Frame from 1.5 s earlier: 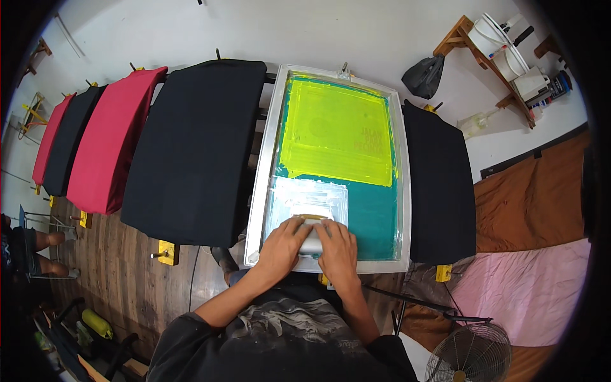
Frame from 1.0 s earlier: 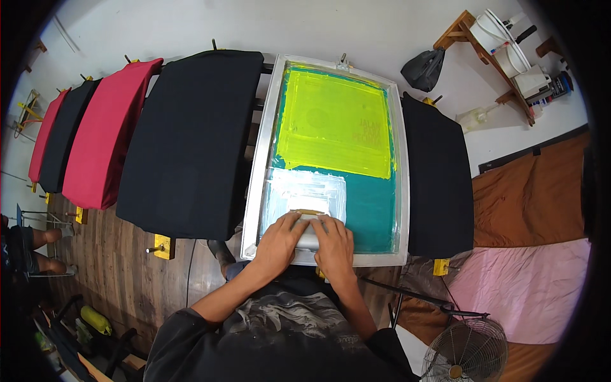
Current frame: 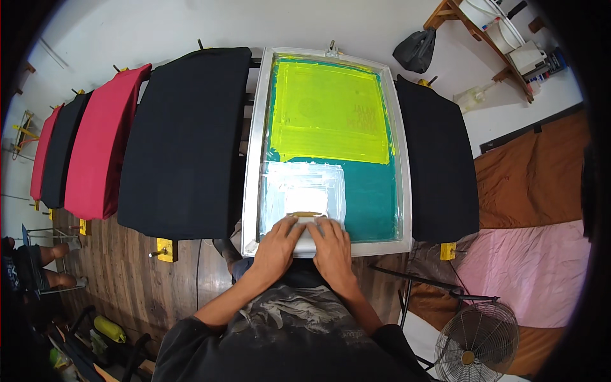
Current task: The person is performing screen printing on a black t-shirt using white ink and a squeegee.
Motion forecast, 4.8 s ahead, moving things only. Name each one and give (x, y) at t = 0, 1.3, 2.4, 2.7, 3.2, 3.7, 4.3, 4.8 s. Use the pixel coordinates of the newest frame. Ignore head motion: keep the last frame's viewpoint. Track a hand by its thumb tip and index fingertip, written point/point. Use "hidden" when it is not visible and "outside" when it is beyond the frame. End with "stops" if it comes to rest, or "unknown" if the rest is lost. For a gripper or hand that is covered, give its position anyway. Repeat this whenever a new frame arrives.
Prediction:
squeegee with silver metal handle: (305, 233) (309, 195) (309, 236) (307, 209) (309, 240) (308, 194) (309, 203) (309, 219)
left hand: (287, 245)/(302, 221) (290, 201)/(304, 188) (288, 245)/(304, 223) (288, 215)/(302, 200) (289, 248)/(305, 228) (291, 198)/(304, 186) (290, 212)/(303, 198) (288, 226)/(304, 208)
right hand: (324, 248)/(313, 223) (327, 200)/(315, 188) (326, 247)/(314, 226) (324, 214)/(312, 200) (327, 252)/(316, 231) (326, 200)/(316, 185) (326, 211)/(315, 196) (324, 225)/(315, 210)

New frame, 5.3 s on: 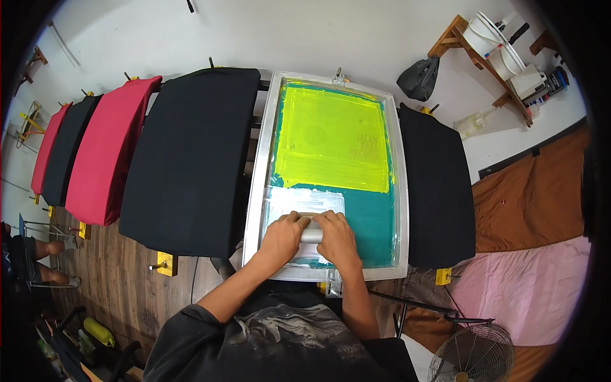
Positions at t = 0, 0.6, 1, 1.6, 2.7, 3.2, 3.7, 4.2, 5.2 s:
squeegee with silver metal handle: (310, 231) (305, 220) (300, 240) (328, 211) (309, 265) (310, 221) (309, 238) (306, 264) (313, 218)
left hand: (294, 234)/(305, 220) (290, 226)/(301, 218) (285, 243)/(296, 229) (310, 220)/(317, 211) (293, 267)/(305, 253) (293, 226)/(305, 217) (291, 241)/(304, 229) (286, 267)/(303, 249) (296, 224)/(308, 212)
right hand: (325, 241)/(316, 220) (322, 228)/(312, 216) (316, 242)/(307, 231) (342, 218)/(331, 208) (325, 272)/(316, 251) (327, 227)/(318, 214) (326, 241)/(316, 228) (322, 268)/(313, 250) (328, 223)/(320, 211)

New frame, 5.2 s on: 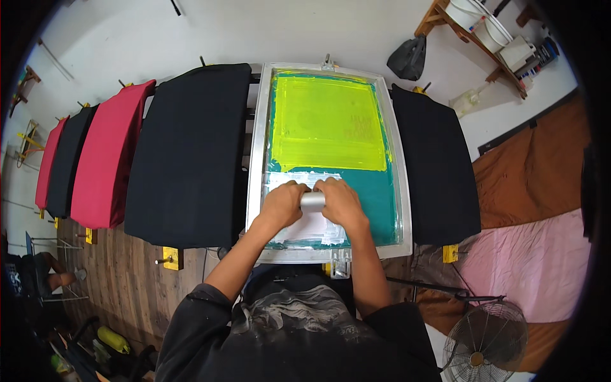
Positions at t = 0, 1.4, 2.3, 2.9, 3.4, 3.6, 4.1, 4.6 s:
squeegee with silver metal handle: (312, 201) (308, 209) (308, 247) (308, 247) (306, 245) (305, 234) (306, 240) (307, 247)
left hand: (295, 207)/(306, 195) (290, 216)/(303, 200) (288, 253)/(302, 232) (289, 254)/(305, 231) (286, 252)/(303, 229) (286, 240)/(303, 221) (286, 248)/(303, 227) (290, 253)/(305, 233)
right hand: (328, 204)/(319, 193) (326, 213)/(314, 199) (325, 253)/(313, 234) (326, 253)/(315, 232) (323, 249)/(313, 231) (323, 242)/(314, 222) (323, 248)/(314, 227) (326, 255)/(315, 235)

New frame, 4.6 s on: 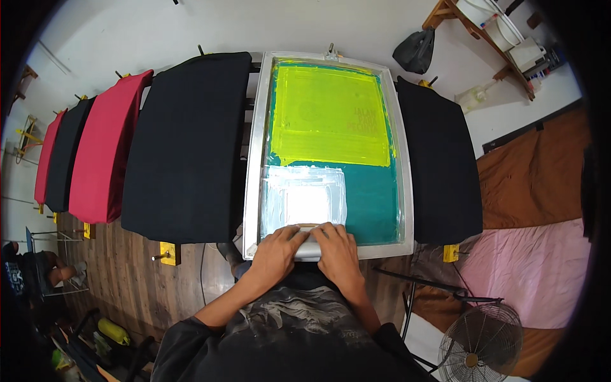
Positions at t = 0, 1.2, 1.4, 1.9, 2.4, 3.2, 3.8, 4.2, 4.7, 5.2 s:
squeegee with silver metal handle: (307, 244) (306, 234) (305, 239) (304, 239) (303, 237) (308, 238) (307, 244) (306, 245) (307, 178) (307, 225)
left hand: (289, 250)/(305, 230) (286, 239)/(303, 220) (285, 249)/(303, 227) (285, 248)/(303, 227) (285, 248)/(303, 226) (290, 250)/(306, 228) (288, 255)/(305, 233) (287, 255)/(303, 233) (287, 185)/(299, 176) (289, 229)/(302, 215)
right hand: (327, 252)/(315, 231) (323, 244)/(314, 221) (320, 244)/(312, 227) (319, 244)/(312, 228) (318, 243)/(311, 229) (324, 251)/(315, 229) (323, 253)/(315, 233) (322, 253)/(314, 233) (323, 186)/(314, 176) (325, 228)/(315, 217)

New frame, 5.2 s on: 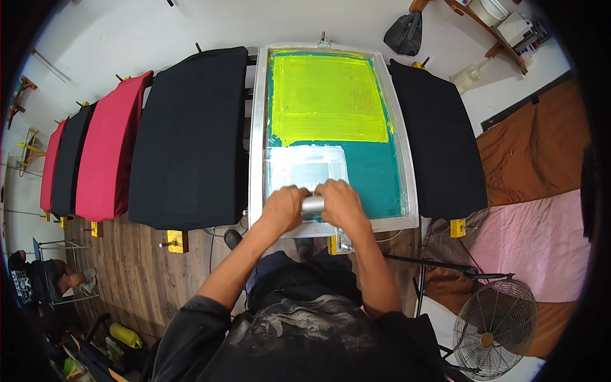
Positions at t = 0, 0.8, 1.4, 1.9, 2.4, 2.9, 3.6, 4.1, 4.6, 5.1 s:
squeegee with silver metal handle: (312, 203) (323, 218) (324, 216) (312, 159) (305, 195) (315, 195) (312, 201) (309, 186) (313, 161) (313, 191)
left hand: (295, 209)/(307, 195) (304, 226)/(312, 210) (307, 217)/(314, 203) (293, 168)/(301, 161) (286, 204)/(296, 192) (301, 193)/(316, 182) (295, 203)/(306, 191) (292, 194)/(304, 181) (294, 170)/(303, 163) (295, 196)/(308, 185)
right hand: (330, 205)/(320, 196) (337, 221)/(326, 207) (340, 219)/(328, 202) (327, 168)/(318, 157) (322, 196)/(312, 189) (332, 199)/(325, 184) (327, 205)/(319, 190) (326, 193)/(317, 179) (328, 172)/(317, 161) (329, 195)/(320, 184)

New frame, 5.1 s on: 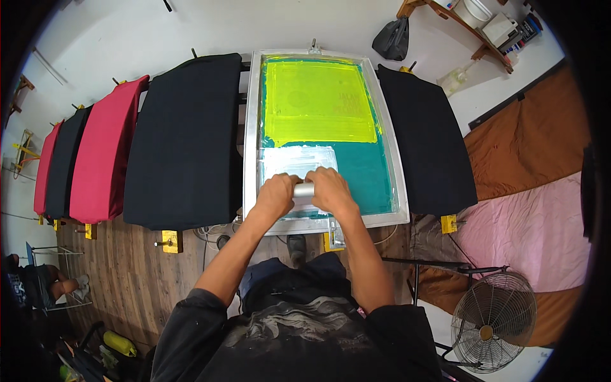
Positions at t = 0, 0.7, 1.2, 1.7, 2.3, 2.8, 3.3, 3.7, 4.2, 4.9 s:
squeegee with silver metal handle: (304, 190) (305, 221) (297, 221) (307, 222) (316, 220) (312, 209) (307, 176) (311, 211) (307, 173) (305, 173)
left hand: (287, 196)/(298, 185) (284, 234)/(296, 210) (279, 238)/(293, 212) (284, 239)/(298, 213) (298, 238)/(305, 210) (296, 217)/(304, 204) (291, 183)/(299, 176) (294, 216)/(304, 200) (291, 178)/(298, 170) (289, 179)/(298, 171)
right hand: (319, 194)/(311, 184) (321, 240)/(324, 214) (327, 243)/(327, 249) (334, 242)/(339, 251) (345, 242)/(343, 247) (323, 219)/(320, 194) (322, 183)/(313, 173) (326, 216)/(315, 202) (321, 180)/(312, 169) (318, 181)/(311, 171)

